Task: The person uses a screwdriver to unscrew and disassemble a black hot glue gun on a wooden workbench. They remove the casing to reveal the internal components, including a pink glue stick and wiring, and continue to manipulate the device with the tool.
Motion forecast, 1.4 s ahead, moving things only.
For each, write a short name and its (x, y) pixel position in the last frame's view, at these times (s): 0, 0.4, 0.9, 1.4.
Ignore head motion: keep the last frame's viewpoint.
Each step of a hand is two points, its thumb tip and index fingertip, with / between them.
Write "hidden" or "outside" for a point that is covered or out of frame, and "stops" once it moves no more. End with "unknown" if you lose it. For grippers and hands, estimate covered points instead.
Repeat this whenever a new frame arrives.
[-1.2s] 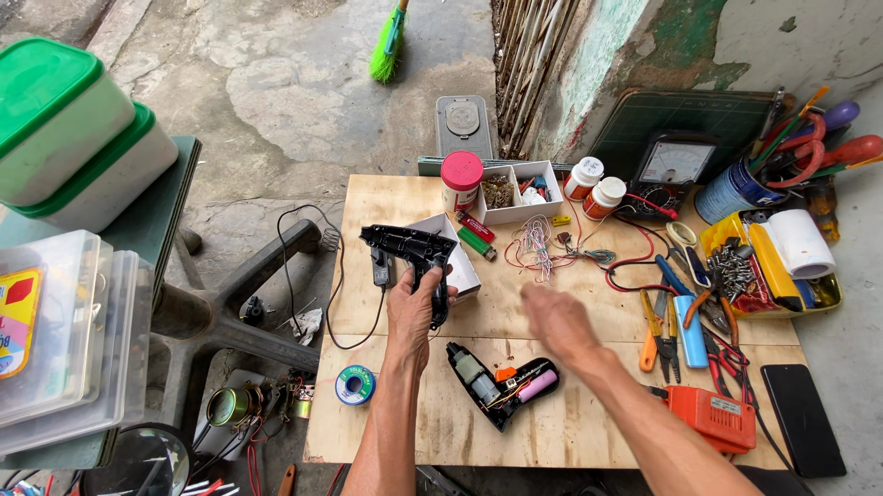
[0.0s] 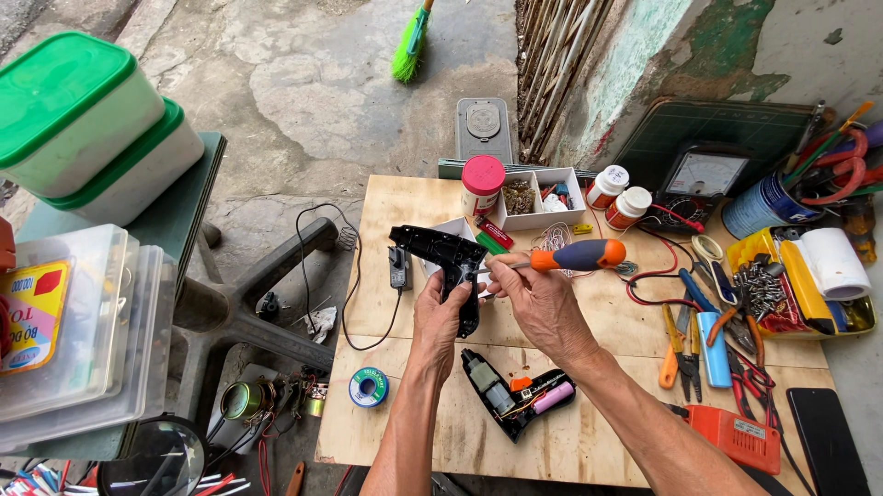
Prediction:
orange and blue screwdriver: (563, 258) (550, 259) (526, 245) (579, 261)
right hand: (493, 264)/(487, 266) (486, 267)/(481, 267) (483, 264)/(483, 263) (511, 263)/(505, 263)

